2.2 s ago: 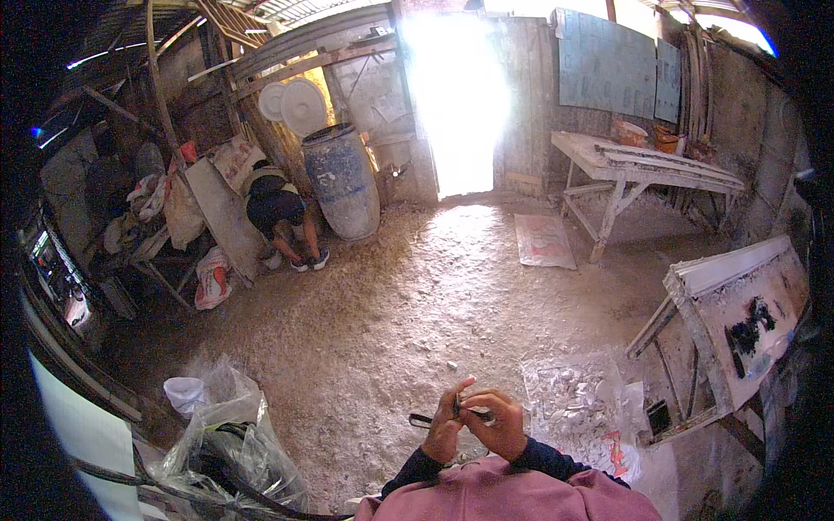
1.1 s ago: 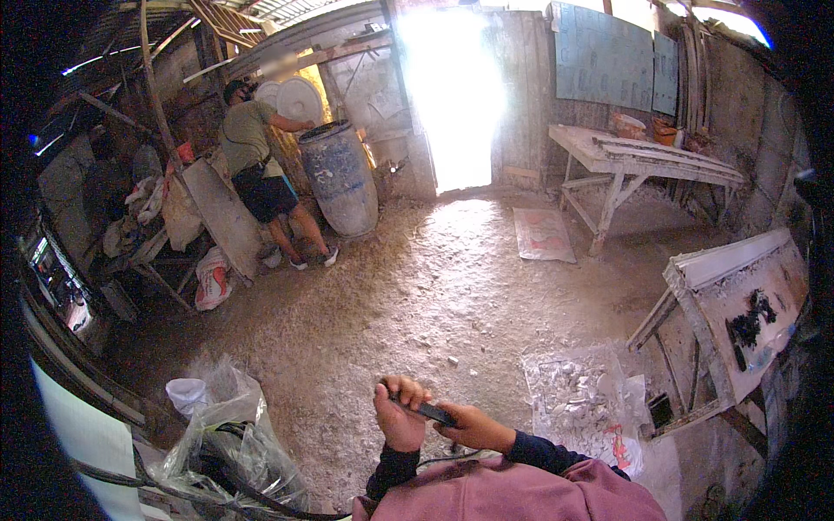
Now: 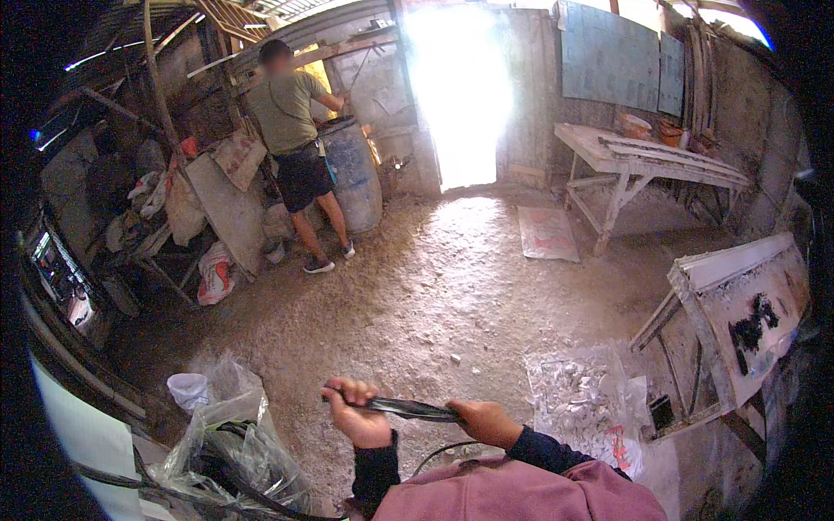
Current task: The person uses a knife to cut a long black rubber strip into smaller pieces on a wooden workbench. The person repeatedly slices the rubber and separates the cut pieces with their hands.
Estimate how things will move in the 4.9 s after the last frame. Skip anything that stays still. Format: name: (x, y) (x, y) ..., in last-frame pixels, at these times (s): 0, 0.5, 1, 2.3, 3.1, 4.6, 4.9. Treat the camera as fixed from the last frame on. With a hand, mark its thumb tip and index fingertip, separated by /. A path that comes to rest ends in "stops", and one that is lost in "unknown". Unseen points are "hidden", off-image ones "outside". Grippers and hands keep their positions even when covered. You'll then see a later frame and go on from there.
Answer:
long black rubber strip: (401, 408) (394, 409) (456, 379) (470, 406) (466, 412) (467, 386) (460, 413)
left hand: (321, 390)/(342, 386) (320, 381)/(325, 380) (441, 402)/(441, 364) (472, 411)/(477, 415) (477, 410)/(481, 417) (440, 403)/(427, 359) (474, 417)/(486, 399)
right hand: (452, 418)/(451, 409) (454, 429)/(467, 422) (474, 394)/(479, 413) (482, 401)/(481, 399) (475, 413)/(478, 380) (469, 404)/(473, 415) (470, 423)/(474, 433)

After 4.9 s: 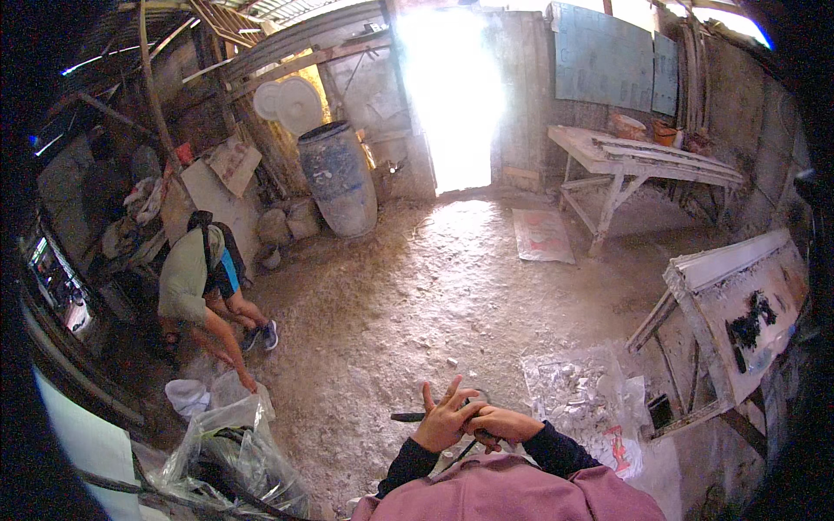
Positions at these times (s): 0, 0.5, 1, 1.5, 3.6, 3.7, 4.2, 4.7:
long black rubber strip: (456, 417) (473, 415) (457, 409) (459, 413) (399, 420) (402, 402) (428, 406) (434, 411)
left hand: (471, 421)/(482, 403) (465, 417)/(473, 407) (471, 412)/(473, 417) (479, 416)/(480, 417) (339, 388)/(358, 396) (369, 387)/(389, 383) (485, 429)/(497, 404) (480, 416)/(487, 396)
right hand: (466, 427)/(470, 436) (494, 388)/(479, 423) (478, 406)/(475, 405) (475, 407)/(477, 397) (445, 438)/(450, 430) (452, 425)/(453, 422) (472, 423)/(475, 417) (475, 423)/(480, 421)

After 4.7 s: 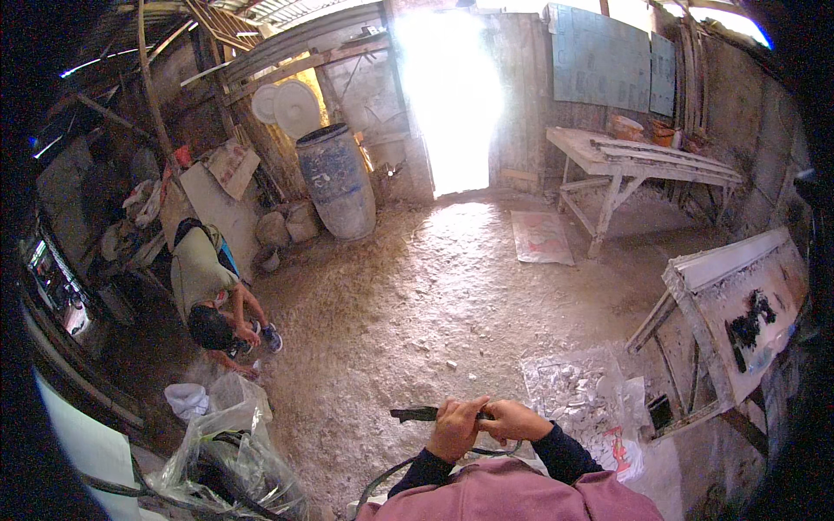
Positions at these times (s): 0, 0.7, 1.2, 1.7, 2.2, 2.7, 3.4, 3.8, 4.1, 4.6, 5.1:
long black rubber strip: (433, 414) (450, 409) (460, 414) (465, 415) (471, 424) (448, 413) (414, 418) (392, 417) (403, 396) (416, 412) (419, 423)
left hand: (480, 419)/(486, 398) (464, 411)/(470, 413) (477, 419)/(482, 416) (478, 424)/(485, 423) (483, 436)/(485, 435) (465, 409)/(469, 411) (376, 393)/(399, 410) (334, 382)/(351, 395) (372, 385)/(390, 383) (461, 436)/(480, 403) (469, 432)/(483, 413)
right hand: (474, 425)/(479, 424) (480, 406)/(471, 404) (478, 409)/(477, 405) (485, 403)/(479, 395) (482, 408)/(477, 405) (471, 408)/(463, 378) (435, 445)/(429, 434) (436, 449)/(438, 439) (447, 432)/(449, 431) (461, 435)/(465, 426) (464, 443)/(475, 441)

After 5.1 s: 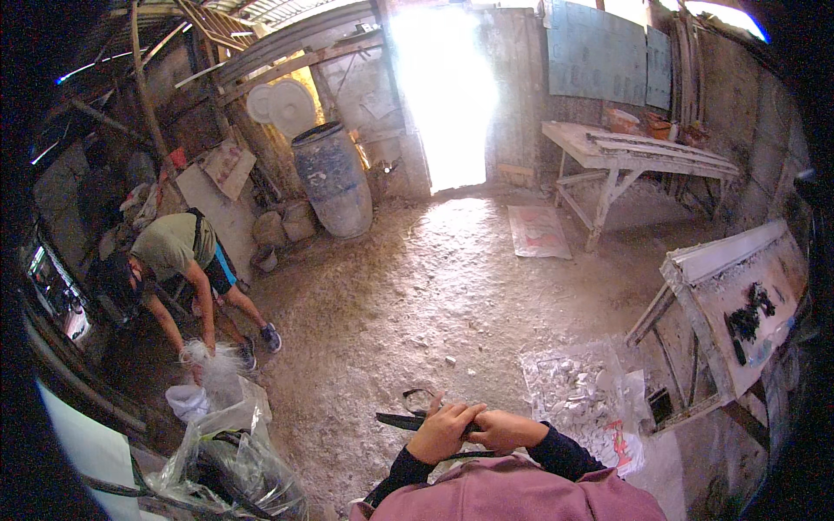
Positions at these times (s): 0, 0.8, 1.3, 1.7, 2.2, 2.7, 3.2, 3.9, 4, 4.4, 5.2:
long black rubber strip: (417, 421) (444, 407) (440, 405) (439, 407) (450, 414) (455, 424) (422, 411) (381, 418) (380, 418) (364, 405) (437, 413)
left hand: (467, 428)/(481, 409) (451, 412)/(455, 409) (433, 413)/(437, 399) (430, 408)/(435, 396) (461, 417)/(461, 411) (474, 426)/(473, 427) (437, 402)/(441, 414) (321, 380)/(340, 394) (314, 382)/(332, 394) (309, 387)/(327, 376) (444, 420)/(439, 390)
right hand: (463, 440)/(473, 437) (484, 400)/(481, 415) (479, 400)/(478, 392) (475, 405)/(472, 405) (477, 416)/(469, 410) (470, 419)/(469, 410) (420, 439)/(417, 413) (431, 449)/(418, 449) (434, 437)/(417, 445) (427, 419)/(425, 417) (431, 419)/(437, 407)

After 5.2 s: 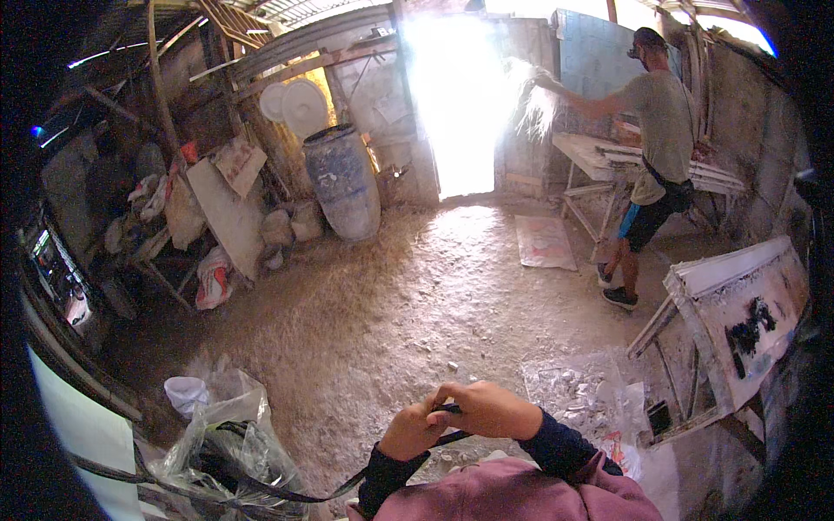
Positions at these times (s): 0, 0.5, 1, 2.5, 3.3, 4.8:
long black rubber strip: (443, 412) (417, 404) (434, 416) (379, 407) (433, 422) (435, 486)
dark-bladed knife: (739, 365) (739, 365) (739, 365) (724, 362) (545, 430) (502, 474)
left hand: (449, 420)/(446, 390) (438, 400)/(436, 396) (458, 434)/(449, 429) (393, 412)/(379, 406) (462, 421)/(452, 424) (446, 492)/(459, 477)
right hand: (439, 416)/(444, 406) (471, 409)/(461, 415) (471, 413)/(460, 410) (724, 370)/(732, 366) (566, 458)/(565, 440) (533, 505)/(537, 488)

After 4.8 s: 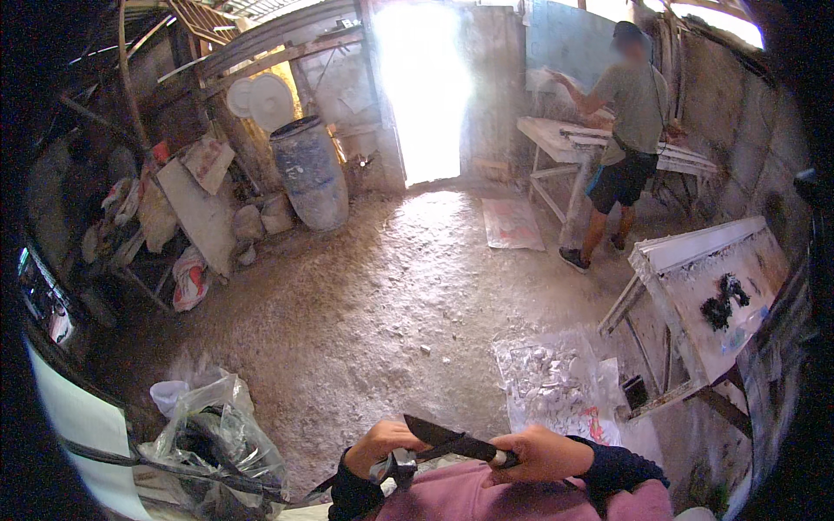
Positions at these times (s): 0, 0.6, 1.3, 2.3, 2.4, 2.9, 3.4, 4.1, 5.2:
long black rubber strip: (401, 458) (419, 380) (610, 417) (755, 441) (764, 426) (785, 370) (789, 354) (780, 343) (761, 282)
dark-bladed knife: (459, 443) (554, 404) (695, 466) hidden hidden hidden hidden (808, 304) (791, 265)
left hand: (412, 464)/(423, 449) (434, 404)/(430, 383) (608, 429)/(600, 410) (754, 438)/(753, 434) (761, 425)/(762, 420) (786, 366)/(783, 379) (790, 353)/(789, 362) (781, 339)/(776, 346) (763, 283)/(758, 287)
right hand: (493, 474)/(497, 458) (545, 428)/(537, 443) (624, 486)/(617, 489) (742, 479)/(739, 483) (751, 465)/(747, 470) (782, 409)/(778, 412) unknown

